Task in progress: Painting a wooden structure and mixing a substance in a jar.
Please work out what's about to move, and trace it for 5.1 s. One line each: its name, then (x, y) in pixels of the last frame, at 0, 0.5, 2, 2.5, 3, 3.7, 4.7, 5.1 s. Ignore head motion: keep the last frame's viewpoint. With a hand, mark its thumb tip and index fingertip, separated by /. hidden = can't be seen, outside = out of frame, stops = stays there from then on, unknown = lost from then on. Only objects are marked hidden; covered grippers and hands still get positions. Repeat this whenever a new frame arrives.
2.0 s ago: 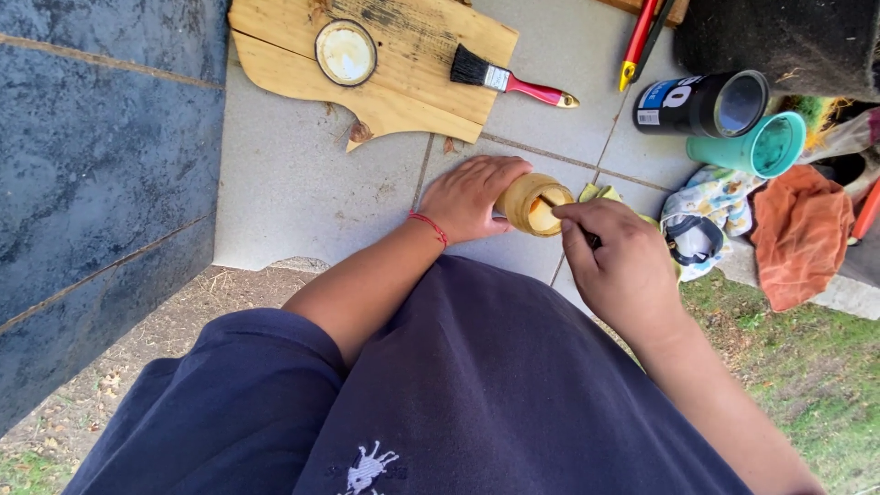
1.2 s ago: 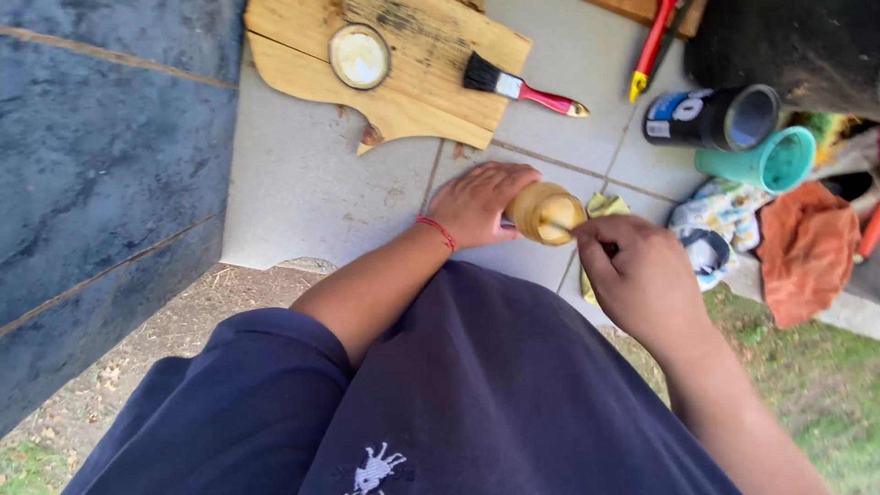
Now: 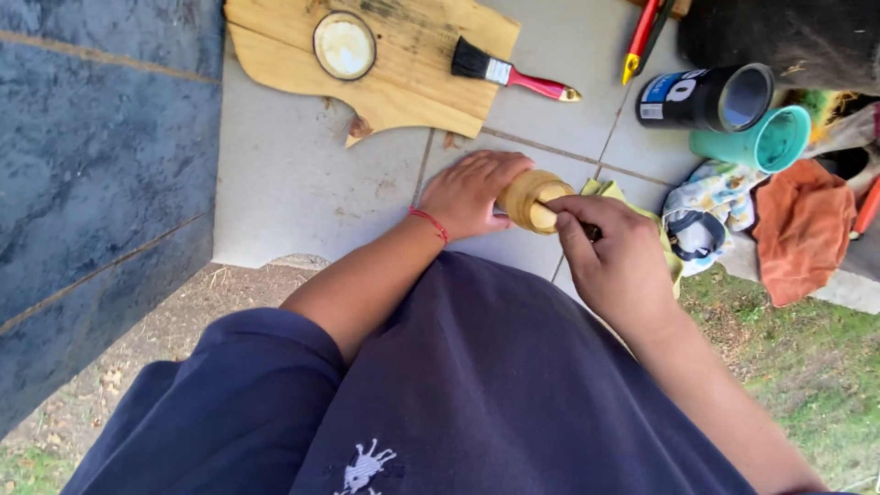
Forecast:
metal stirring rod: (553, 208) (547, 218) (552, 220) (550, 214) (555, 209) (544, 227) (553, 227) (559, 213)

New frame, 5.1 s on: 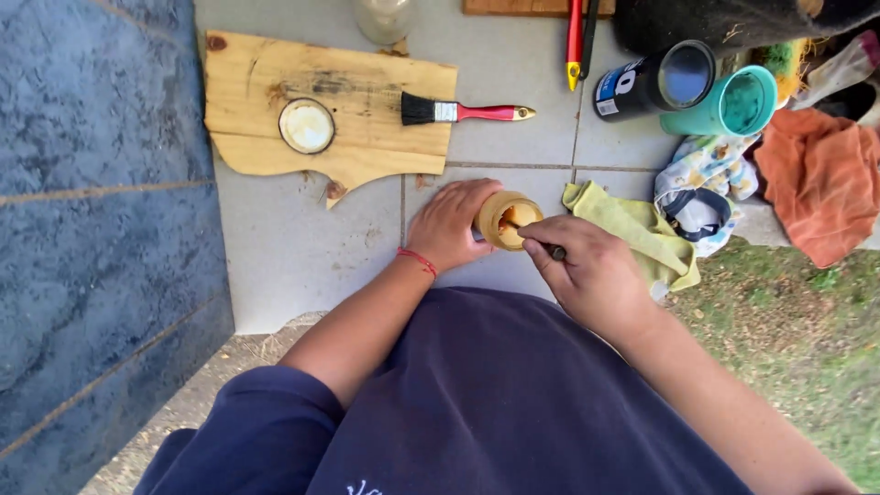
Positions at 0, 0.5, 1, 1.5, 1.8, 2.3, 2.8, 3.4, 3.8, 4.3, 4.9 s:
metal stirring rod: (518, 228) (512, 241) (525, 237) (521, 240) (517, 253) (529, 229) (520, 236) (519, 245) (545, 226) (543, 226) (526, 254)
right hand: (533, 242)/(525, 235) (520, 249)/(518, 237) (522, 245)/(520, 237) (527, 250)/(526, 244) (522, 258)/(516, 247) (540, 264)/(535, 254) (540, 261)/(533, 248) (544, 271)/(537, 263) (560, 265)/(562, 266) (558, 260)/(558, 259) (547, 276)/(546, 276)

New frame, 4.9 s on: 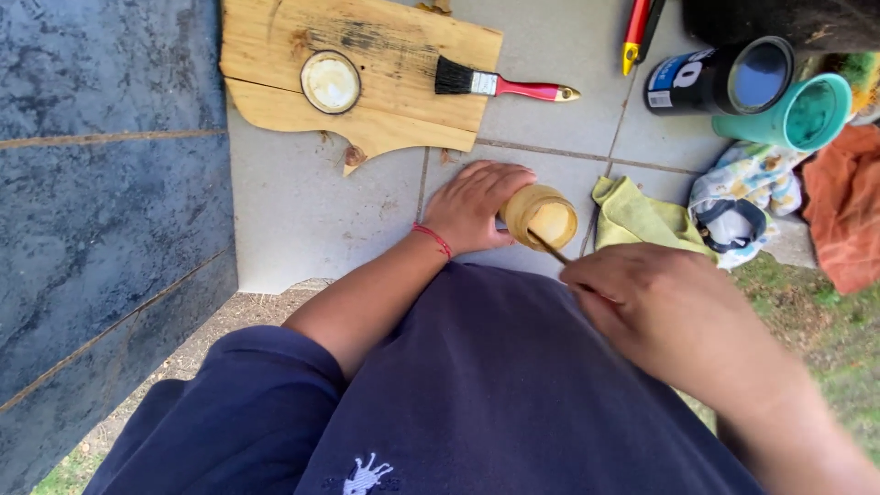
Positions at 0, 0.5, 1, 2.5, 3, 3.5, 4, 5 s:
metal stirring rod: (554, 253) (549, 254) (549, 248) (560, 224) (558, 230) (561, 218) (537, 227) (567, 229)
right hand: (574, 280)/(572, 279) (573, 278)/(566, 273) (577, 271)/(567, 264) (564, 252)/(558, 244) (564, 254)/(560, 251) (562, 241)/(559, 237) (545, 248)/(538, 239) (577, 252)/(573, 247)

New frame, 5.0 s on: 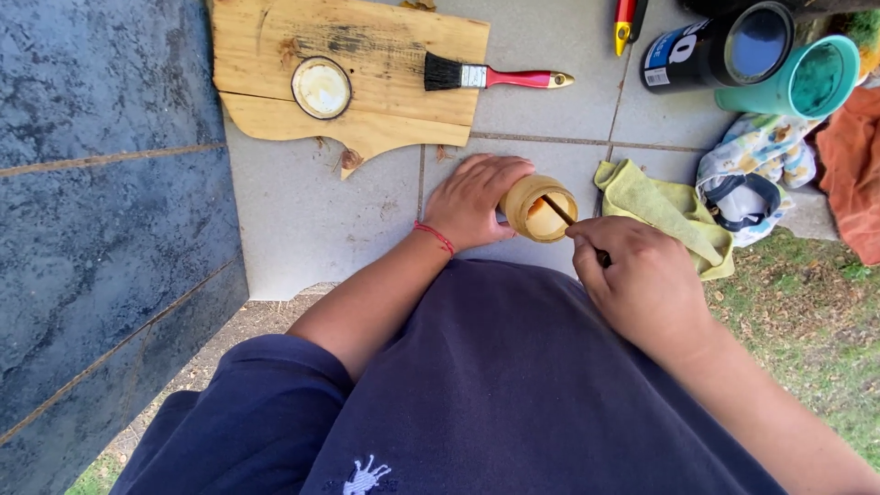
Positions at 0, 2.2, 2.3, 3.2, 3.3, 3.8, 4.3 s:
yellowish glass jar: (538, 206) outside outside outside outside outside outside
metal stirring rod: (567, 219) hidden outside outside outside outside outside
left hand: (519, 225)/(533, 166) outside outside outside outside outside outside

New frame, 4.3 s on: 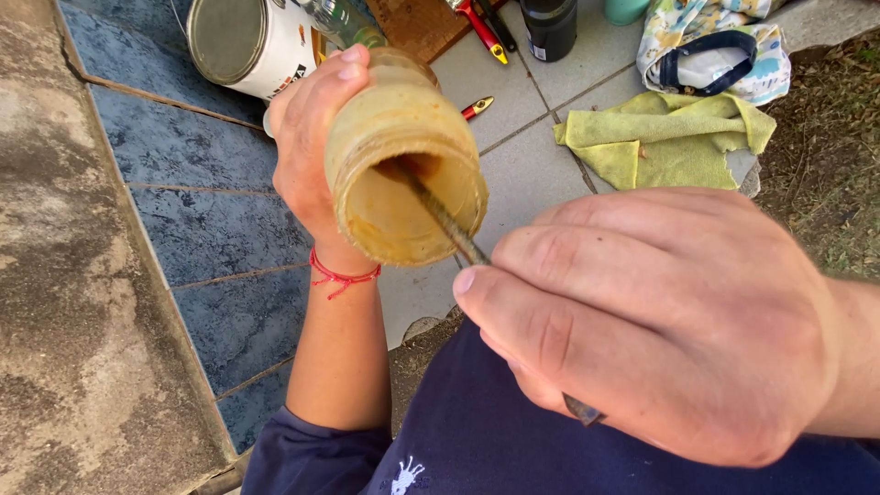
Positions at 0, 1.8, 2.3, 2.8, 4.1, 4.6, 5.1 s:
yellowish glass jar: (401, 158) (371, 154) (399, 176) (446, 175) (513, 193) (523, 192) (531, 190)
metal stirring rod: (462, 242) hidden hidden (473, 225) (470, 204) (481, 205) (478, 189)
left hand: (359, 110)/(359, 75) (365, 128)/(295, 77) (383, 142)/(325, 103) (442, 141)/(387, 106) (527, 215)/(497, 170) (531, 214)/(503, 171) (537, 213)/(508, 166)

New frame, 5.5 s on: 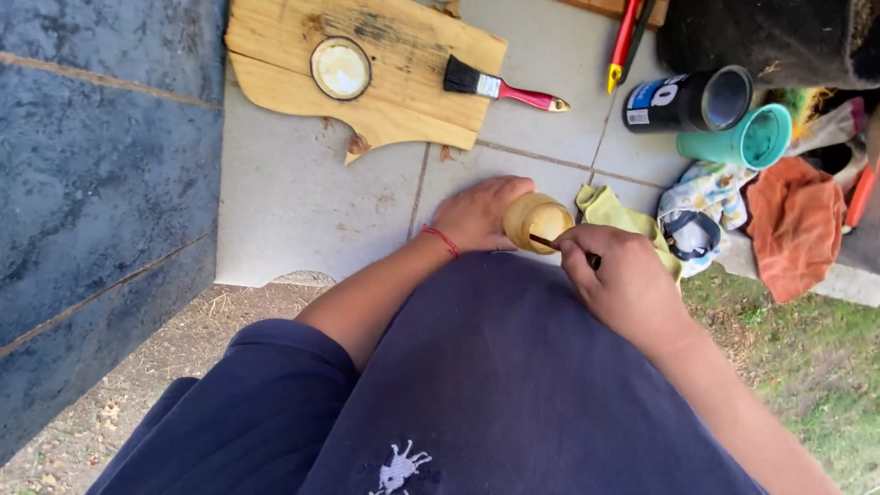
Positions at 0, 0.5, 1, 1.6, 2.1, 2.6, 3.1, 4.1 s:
metal stirring rod: (554, 245) (557, 237) (566, 223) (556, 243) (558, 247) (552, 243) (557, 232) (567, 240)

